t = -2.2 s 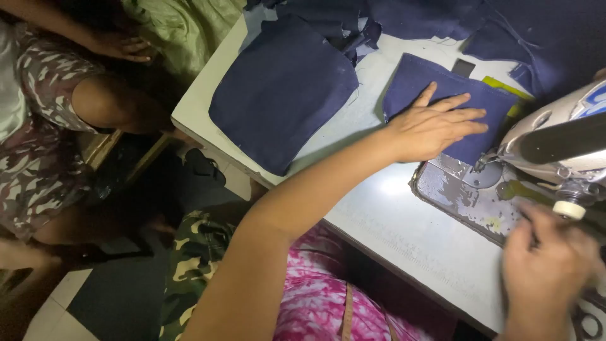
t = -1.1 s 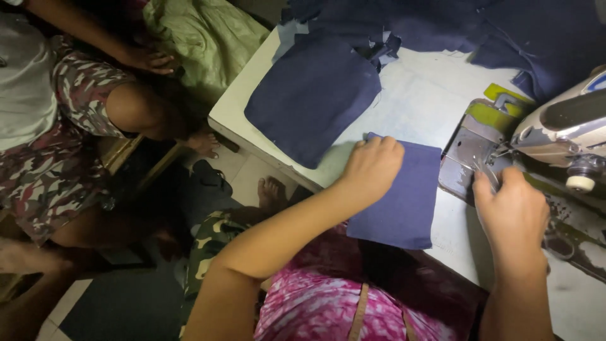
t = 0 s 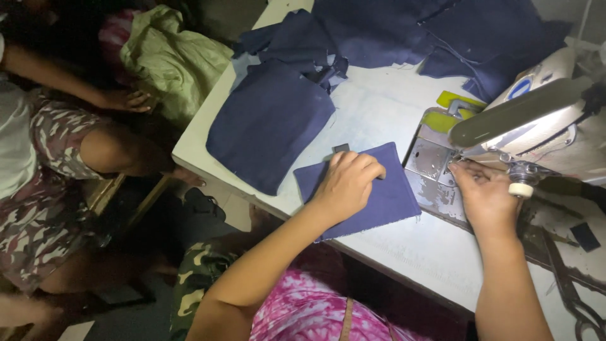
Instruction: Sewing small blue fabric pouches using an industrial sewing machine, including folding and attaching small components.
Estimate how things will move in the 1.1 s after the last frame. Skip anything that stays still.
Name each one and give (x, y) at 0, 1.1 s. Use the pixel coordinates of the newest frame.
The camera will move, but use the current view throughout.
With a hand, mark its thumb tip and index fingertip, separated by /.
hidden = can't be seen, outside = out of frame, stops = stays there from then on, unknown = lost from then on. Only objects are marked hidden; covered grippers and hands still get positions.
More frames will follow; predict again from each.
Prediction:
small blue fabric pouch with black tab: (358, 191) (368, 203)
left hand: (365, 178)/(381, 180) (594, 164)/(576, 143)
right hand: (453, 165)/(459, 168) (507, 175)/(515, 170)

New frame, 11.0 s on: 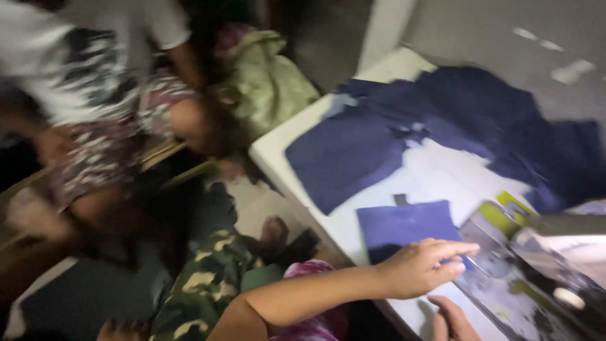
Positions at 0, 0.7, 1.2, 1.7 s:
left hand: (462, 263)/(477, 244) (536, 247)/(519, 236) (517, 230)/(503, 228) outside
right hand: (441, 315)/(432, 299) (492, 319)/(495, 299) (582, 260)/(574, 240) unknown

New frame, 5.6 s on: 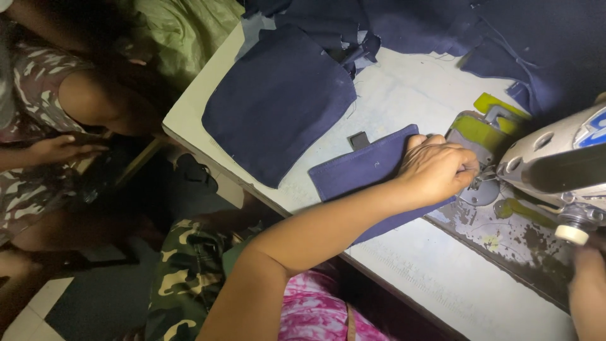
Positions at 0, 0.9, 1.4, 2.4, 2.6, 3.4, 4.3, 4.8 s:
left hand: (464, 171)/(473, 177) (477, 187)/(473, 188) (485, 193)/(476, 188) (465, 171)/(475, 177) (480, 175)/(475, 180) (483, 176)/(477, 183) (483, 162)/(479, 162) (466, 210)/(462, 204)
right hand: (584, 245)/(575, 234) (481, 197)/(486, 190) (488, 196)/(489, 192) (513, 193)/(521, 218) (509, 193)/(519, 222) (486, 188)/(494, 196) (553, 197)/(549, 191) (542, 200)/(572, 186)

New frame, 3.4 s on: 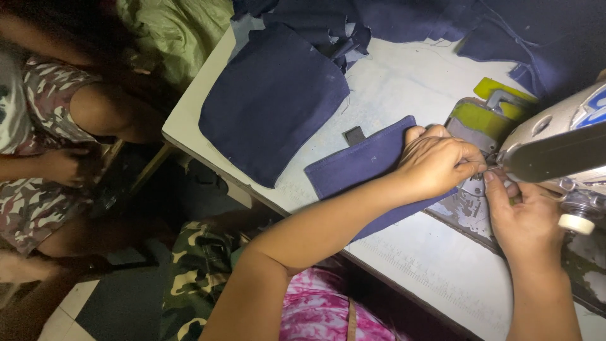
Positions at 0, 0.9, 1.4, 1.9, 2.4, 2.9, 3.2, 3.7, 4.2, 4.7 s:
large metal scissors: hidden hidden hidden outside outside outside outside (516, 325) hidden hidden
left hand: (484, 166)/(480, 173) (483, 151)/(480, 151) (467, 202)/(463, 196) (434, 308)/(452, 313) (451, 269)/(464, 271) (486, 245)/(531, 252) (429, 235)/(428, 237) (458, 260)/(458, 254) (485, 223)/(483, 217) (428, 336)/outside
right hand: (490, 178)/(500, 186) (565, 183)/(560, 178) (551, 188)/(584, 171) (515, 256)/(509, 250) (492, 210)/(486, 213) outside outside (462, 266)/(484, 260) (577, 239)/(568, 262) (552, 221)/(550, 244)

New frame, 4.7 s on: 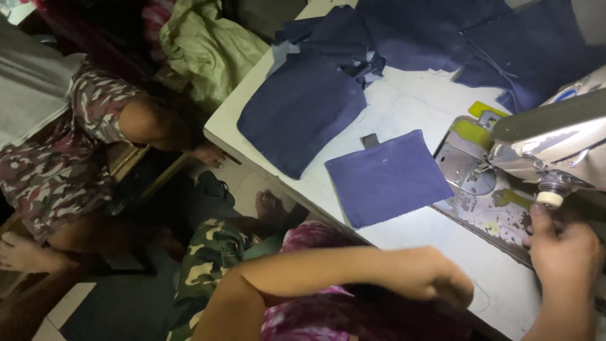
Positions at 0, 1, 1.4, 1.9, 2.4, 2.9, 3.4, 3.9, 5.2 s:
large metal scissors: hidden (563, 271) (552, 269) (512, 251) hidden hidden hidden hidden hidden
left hand: (436, 295)/(464, 307) (472, 222)/(496, 232) (445, 194)/(444, 193) (458, 199)/(447, 206) (483, 165)/(483, 169) (473, 160)/(476, 165) (481, 164)/(482, 165) (475, 160)/(481, 165) (484, 162)/(481, 168)
right hand: (536, 205)/(535, 228) (557, 276)/(551, 252) (525, 236)/(531, 228) (468, 210)/(474, 216) (583, 204)/(585, 200) (527, 167)/(547, 148) (523, 177)/(560, 162) (524, 170)/(554, 157) (487, 176)/(491, 190)

